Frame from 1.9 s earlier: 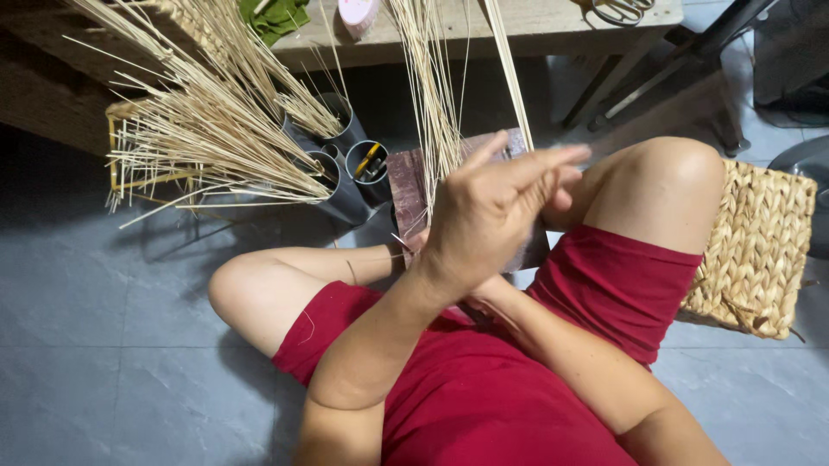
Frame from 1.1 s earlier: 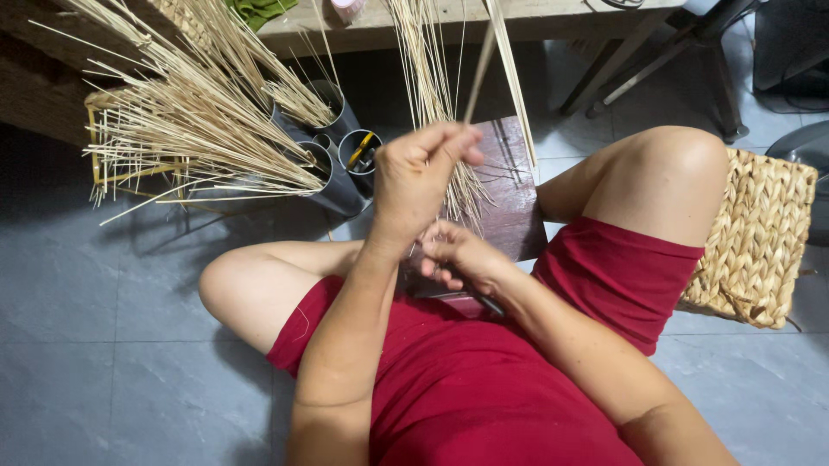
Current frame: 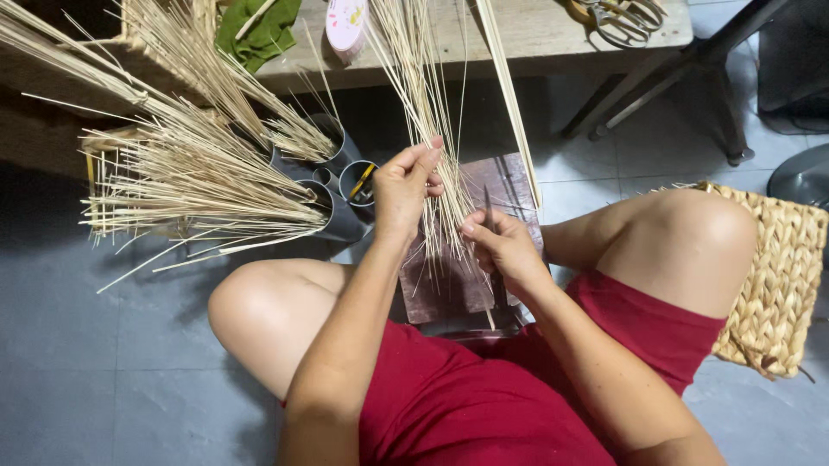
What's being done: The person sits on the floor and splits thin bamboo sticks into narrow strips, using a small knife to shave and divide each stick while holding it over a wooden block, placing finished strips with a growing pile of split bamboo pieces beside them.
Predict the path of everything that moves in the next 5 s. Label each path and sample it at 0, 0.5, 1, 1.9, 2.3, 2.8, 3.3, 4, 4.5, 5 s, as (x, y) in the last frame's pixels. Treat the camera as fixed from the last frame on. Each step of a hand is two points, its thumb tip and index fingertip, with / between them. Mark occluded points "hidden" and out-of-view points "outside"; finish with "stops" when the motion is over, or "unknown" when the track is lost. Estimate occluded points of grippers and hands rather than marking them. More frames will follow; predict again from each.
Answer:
small knife with black handle: (494, 243) (533, 236) (504, 241) (508, 208) (491, 241) (485, 267) (485, 270) (484, 271) (487, 272) (490, 267)
thin bamboo strip: (447, 181) (507, 140) (453, 200) (315, 305) (300, 297) (347, 325) stops
left hand: (435, 155)/(439, 142) (436, 145)/(426, 129) (460, 173)/(471, 165) (442, 226)/(436, 192) (446, 200)/(447, 177) (453, 211)/(452, 188) stops
right hand: (467, 227)/(470, 229) (514, 208)/(511, 206) (477, 229)/(472, 229) (469, 203)/(462, 201) (501, 202)/(470, 170) (497, 231)/(475, 191) (498, 236)/(479, 195) (495, 235)/(476, 198) (495, 230)/(475, 197) (495, 223)/(474, 192)

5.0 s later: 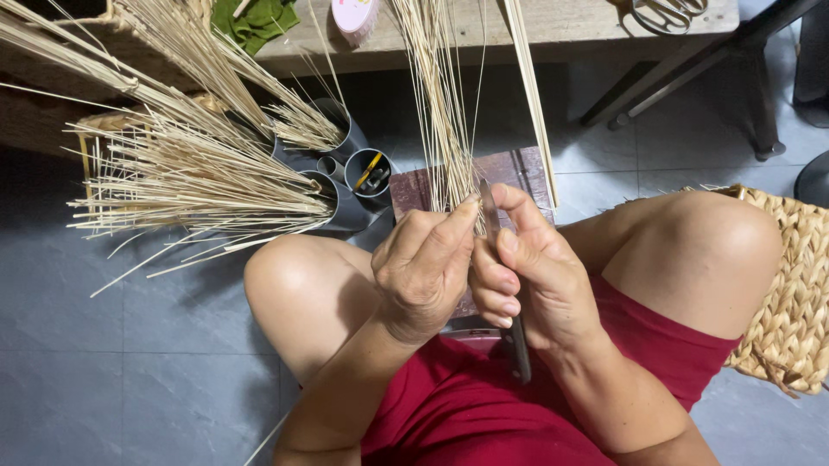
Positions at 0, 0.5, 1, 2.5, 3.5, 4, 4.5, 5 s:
small knife with black handle: (504, 280) (507, 272) (512, 270) (498, 315) (543, 273) (514, 294) (500, 275) (490, 277)
thin bamboo strip: (352, 342) (355, 339) (353, 344) (423, 237) (504, 184) (485, 183) (541, 164) (478, 167)
left hand: (469, 222)/(471, 199) (471, 215)/(467, 203) (469, 220)/(467, 206) (537, 166)/(521, 158) (544, 170)/(520, 164) (565, 136)/(547, 130) (488, 185)/(493, 155) (491, 161)/(486, 156)
right hand: (511, 234)/(489, 198) (507, 223)/(489, 195) (513, 223)/(497, 198) (455, 245)/(438, 236) (532, 193)/(511, 165) (472, 221)/(458, 186) (468, 215)/(461, 199) (453, 214)/(450, 205)

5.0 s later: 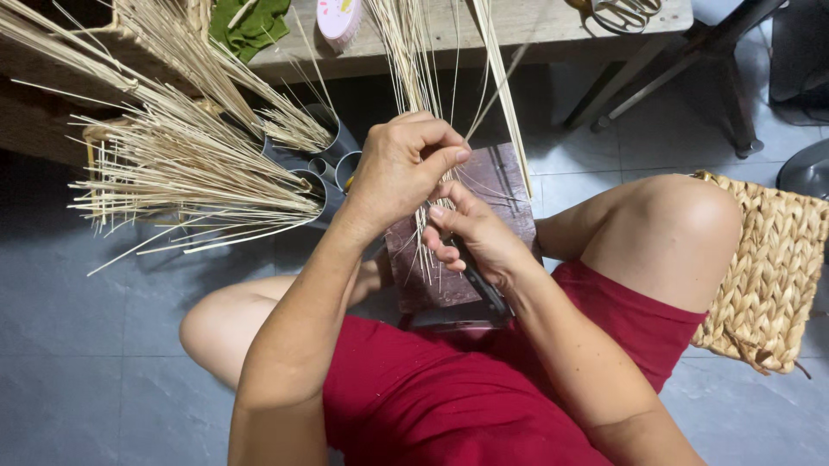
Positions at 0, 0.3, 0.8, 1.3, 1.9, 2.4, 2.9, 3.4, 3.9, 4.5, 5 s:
small knife with black handle: (470, 265) (472, 265) (494, 227) (566, 226) (672, 230) (742, 233) (743, 241) (741, 204) (704, 204) (562, 225) (511, 271)
thin bamboo strip: (453, 158) (451, 166) (513, 139) (572, 132) (663, 100) (722, 79) (730, 113) (725, 136) (703, 144) (516, 196) (445, 216)
fine curled bamboo sliver: hidden hidden (348, 131) (267, 180) (279, 227) (387, 195) (508, 237) (525, 168) hidden hidden hidden
left hand: (463, 150)/(458, 146) (463, 135)/(463, 128) (380, 147)/(385, 146) (315, 181)/(319, 180) (301, 217)/(303, 223) (410, 213)/(413, 195) (506, 254)/(516, 247) (559, 153)/(534, 117) (498, 186)/(498, 150) (394, 202)/(395, 183) (426, 211)/(420, 191)
right hand: (433, 205)/(431, 198) (437, 205)/(434, 201) (481, 177)/(478, 176) (578, 144)/(574, 145) unknown

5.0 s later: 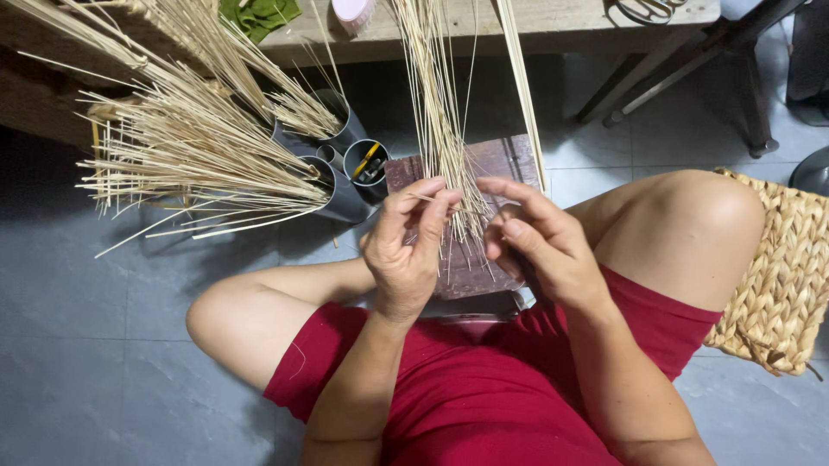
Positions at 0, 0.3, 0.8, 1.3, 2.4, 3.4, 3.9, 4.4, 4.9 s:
small knife with black handle: (525, 265) (518, 285) (538, 222) (546, 221) (553, 232) (526, 234) (490, 186) (481, 171) (473, 156)
thin bamboo strip: (460, 207) (480, 181) (523, 161) (596, 144) (449, 120) hidden hidden hidden hidden
bundle of split bamboo strips: (437, 106) (437, 106) (437, 106) (437, 106) (437, 106) (437, 106) (437, 107) (415, 97) (417, 97)
left hand: (440, 202)/(435, 181) (348, 199)/(343, 191) (315, 218)/(313, 211) (325, 228)/(317, 210) (421, 249)/(429, 241) (337, 269)/(329, 244) (270, 348)/(261, 343) (278, 342)/(279, 343) (211, 310)/(245, 326)
right hand: (514, 223)/(492, 189) (492, 232)/(469, 212) (546, 182)/(537, 153) (551, 178)/(545, 157) (551, 185)/(535, 161) (516, 188)/(497, 176) (466, 134)/(479, 120) (425, 132)/(429, 92) (449, 126)/(455, 119)

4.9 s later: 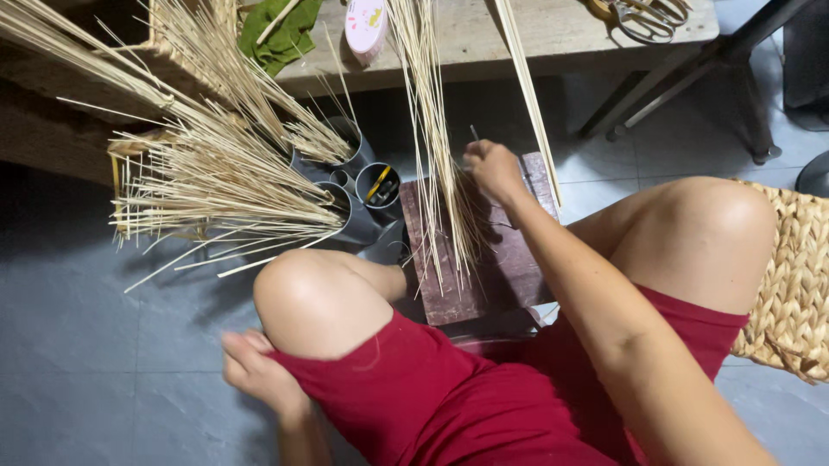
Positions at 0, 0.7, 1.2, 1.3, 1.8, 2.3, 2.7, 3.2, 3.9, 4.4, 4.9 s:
small knife with black handle: (483, 175) (551, 158) (554, 164) (560, 160) (557, 188) (525, 272) (541, 272) (538, 274) (569, 328) (516, 348) (564, 362)
wide flat bamboo stick: hidden (523, 83) (523, 87) (532, 82) (512, 63) (370, 109) (272, 228) outside (421, 328) (405, 346) (397, 362)
left hand: (229, 339)/(263, 353) (376, 168)/(367, 152) (428, 182)/(433, 176) (432, 183)/(436, 177) (467, 191)/(469, 184) (414, 146)/(424, 134) (181, 234)/(212, 226) outside (374, 357)/(388, 340) (467, 304)/(482, 284) (465, 328)/(482, 305)
right hand: (459, 146)/(463, 139) (532, 128)/(546, 127) (533, 127)/(536, 130) (538, 121)/(541, 126) (522, 149)/(522, 149) (476, 240)/(474, 238) (514, 272)/(509, 253) (532, 273)/(511, 251) (551, 301)/(529, 264) (505, 341)/(477, 303) (570, 347)/(521, 292)

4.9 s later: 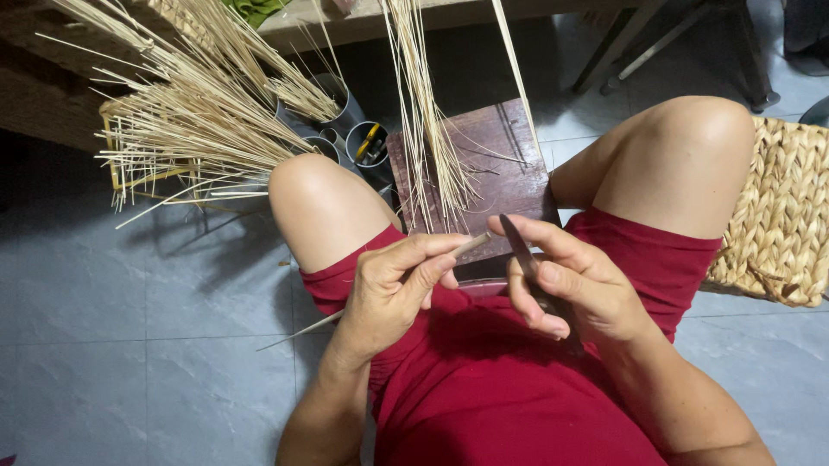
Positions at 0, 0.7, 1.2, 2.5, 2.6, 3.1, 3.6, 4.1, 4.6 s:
small knife with black handle: (541, 285) (647, 199) (559, 242) (505, 287) (519, 302) (514, 289) (523, 301) (527, 309) (530, 309)
wide flat bamboo stick: (382, 293) (390, 221) (46, 351) (390, 272) (398, 259) (375, 289) (363, 285) stops
left hand: (447, 259)/(463, 237) (327, 247)/(332, 234) outside (456, 239)/(450, 179) (443, 240)/(453, 195) (464, 257)/(469, 238) (466, 265)/(465, 245) (469, 272)/(469, 257) (470, 273)/(473, 260)
right hand: (546, 268)/(500, 223) (692, 171)/(667, 116) (566, 214)/(525, 194) (492, 270)/(467, 232) (506, 274)/(482, 216) (519, 280)/(480, 230) (530, 283)/(488, 245) (532, 289)/(485, 263) (534, 288)/(488, 265)

